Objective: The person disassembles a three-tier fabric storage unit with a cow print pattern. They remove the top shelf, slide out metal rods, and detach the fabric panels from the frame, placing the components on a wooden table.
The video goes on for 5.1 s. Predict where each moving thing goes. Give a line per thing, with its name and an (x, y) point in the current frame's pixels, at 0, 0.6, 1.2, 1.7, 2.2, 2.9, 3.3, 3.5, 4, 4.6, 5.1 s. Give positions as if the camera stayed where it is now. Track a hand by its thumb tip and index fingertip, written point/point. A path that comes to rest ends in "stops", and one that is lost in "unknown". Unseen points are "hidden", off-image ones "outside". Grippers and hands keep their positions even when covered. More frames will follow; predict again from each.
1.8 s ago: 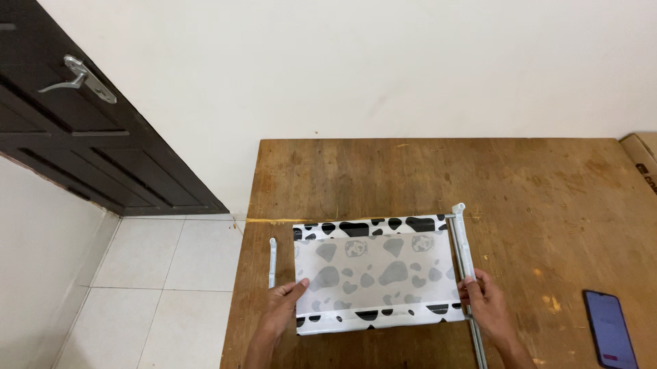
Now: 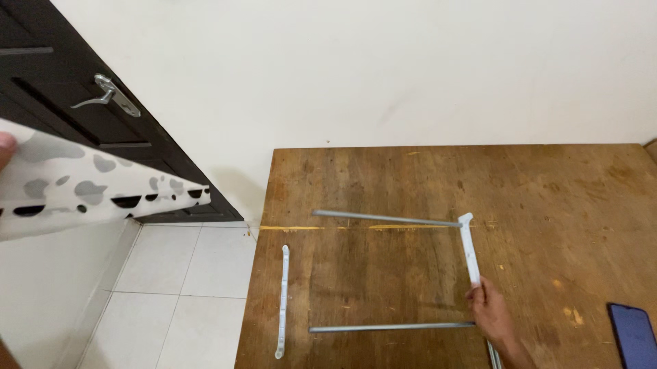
cow print fabric panel: hidden (326, 192) (366, 244) (361, 249) (369, 193) (361, 223) (355, 208) (355, 187) (361, 206) (356, 193) (357, 194)
white plastic connector bar: (471, 261) (449, 292) (444, 306) (442, 310) (442, 310) (442, 310) (442, 310) (442, 310) (442, 310) hidden hidden
gray metal rod: (386, 218) (370, 256) hidden hidden (360, 257) stops
gray metal rod: (392, 327) (369, 350) (367, 357) (346, 357) (346, 357) hidden hidden hidden hidden hidden hidden
right hand: (477, 286)/(472, 284) (452, 315)/(456, 309) (440, 322)/(458, 308) (389, 279)/(383, 246) (396, 212)/(389, 217) (435, 215)/(429, 217) (426, 212)/(424, 210) (427, 212)/(424, 213) (424, 235)/(426, 238) (413, 247)/(413, 235) (413, 249)/(415, 234)

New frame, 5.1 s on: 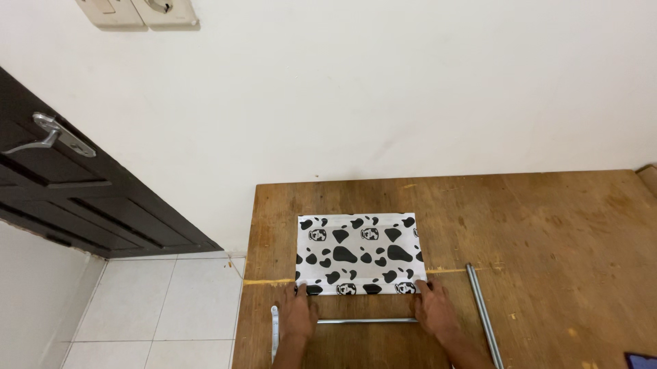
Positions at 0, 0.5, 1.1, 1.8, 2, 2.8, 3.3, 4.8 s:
cow print fabric panel: (359, 254) (360, 285) stops
white plastic connector bar: hidden (453, 362) outside (475, 366) outside outside outside (436, 290)
gray metal rod: (364, 321) (364, 329) (377, 338) outside outside outside outside outside
left hand: (314, 305)/(301, 283) (333, 368)/(326, 349) outside (445, 335)/(437, 321) (454, 337)/(430, 330) (440, 334)/(433, 322) (445, 335)/(433, 325) outside/(418, 363)
right hand: (417, 299)/(417, 281) (440, 340)/(448, 317) outside/(463, 368) (465, 364)/(473, 357) (464, 335)/(461, 322) (448, 322)/(433, 305) (445, 324)/(432, 305) (435, 316)/(419, 308)

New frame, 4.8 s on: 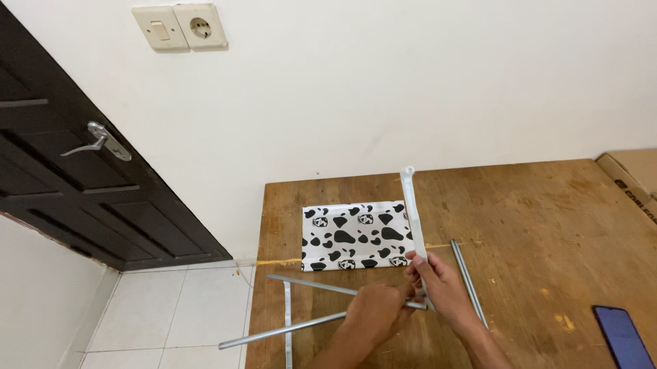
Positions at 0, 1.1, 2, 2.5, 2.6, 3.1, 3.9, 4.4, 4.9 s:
white plastic connector bar: (416, 234) (407, 221) (317, 331) (306, 336) (305, 338) (303, 344) (298, 351) (292, 342) (283, 332)
gray metal rod: (320, 321) (306, 304) outside (296, 365) (300, 365) (306, 368) (301, 337) (324, 317) (338, 313)
gray metal rod: (341, 290) (324, 284) outside (300, 368) (304, 368) outside (305, 339) (327, 317) (342, 313)
left hand: (417, 307)/(408, 297) (410, 289)/(399, 290) (278, 363)/outside outside outside outside/(312, 368) (308, 343)/(304, 348) (331, 240)/(329, 249) (336, 246)/(336, 251)
right hand: (418, 258)/(406, 257) (413, 263)/(401, 270) (336, 361)/(342, 356) outside/(330, 356) outside/(327, 354) outside/(321, 357) outside/(317, 357) (316, 360)/(316, 350) (342, 350)/(337, 354)

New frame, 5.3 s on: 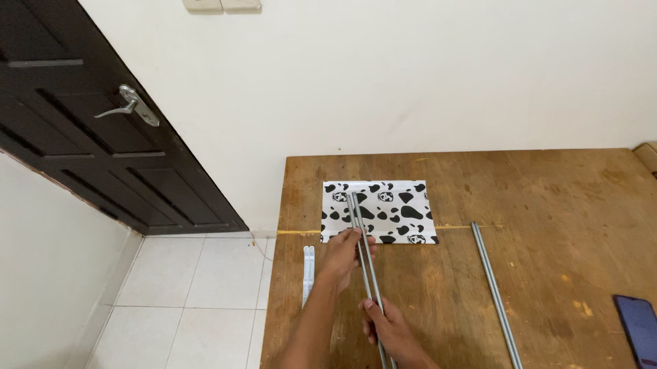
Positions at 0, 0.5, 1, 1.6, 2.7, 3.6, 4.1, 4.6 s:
gray metal rod: (365, 279) (382, 275) (396, 276) (452, 284) (444, 287) (454, 285) stops
gray metal rod: (374, 279) (386, 275) (400, 276) (455, 282) (451, 287) (458, 285) stops
left hand: (357, 228)/(365, 232) (368, 223)/(374, 227) (388, 233)/(391, 236) (378, 331)/(370, 328) (349, 347)/(347, 349) (344, 350)/(343, 351) (345, 347)/(343, 349) (345, 345)/(344, 347)
right hand: (368, 301)/(360, 309) (388, 296)/(382, 298) (398, 300)/(401, 292) (452, 298)/(461, 280) (447, 301)/(455, 303) (455, 300)/(463, 300) (452, 299)/(471, 293) (453, 298)/(472, 291)

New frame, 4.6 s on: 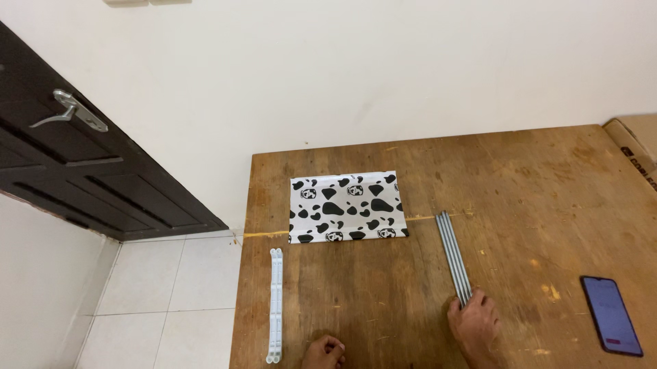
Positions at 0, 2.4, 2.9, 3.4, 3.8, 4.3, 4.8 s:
right hand: (456, 299)/(476, 291) outside outside outside outside outside outside

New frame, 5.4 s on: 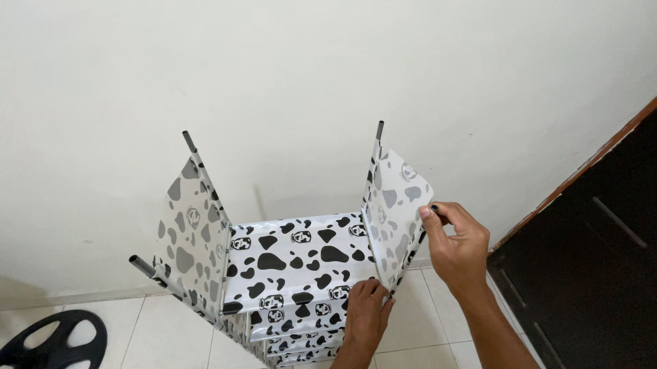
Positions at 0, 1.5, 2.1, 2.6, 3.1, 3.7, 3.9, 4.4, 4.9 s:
dark gray metal rod: (414, 251) (455, 185) (492, 185) (442, 250) (406, 142) (398, 130) (396, 133) (396, 135) (422, 163)
cow print fabric panel: (395, 215) (389, 204) (364, 200) (361, 203) (388, 213) (395, 201) (394, 199) (388, 192) (387, 193)
left hand: (391, 302)/(387, 293) (380, 273)/(377, 270) (332, 241)/(327, 239) (323, 242)/(321, 241) (380, 276)/(376, 265) (368, 208)/(364, 195) (369, 203)/(366, 191) stops
right hand: (423, 209)/(423, 209) (517, 98)/(512, 112) (600, 54)/(574, 79) (423, 149)/(423, 161) (382, 134)/(387, 133) (383, 117)/(383, 123) (383, 116)/(383, 123) (385, 115)/(386, 121) (377, 117)/(382, 123)

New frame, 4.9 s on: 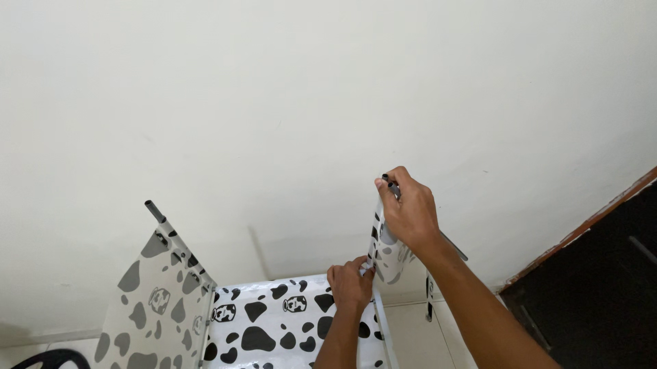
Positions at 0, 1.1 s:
dark gray metal rod: (436, 231) (404, 189)

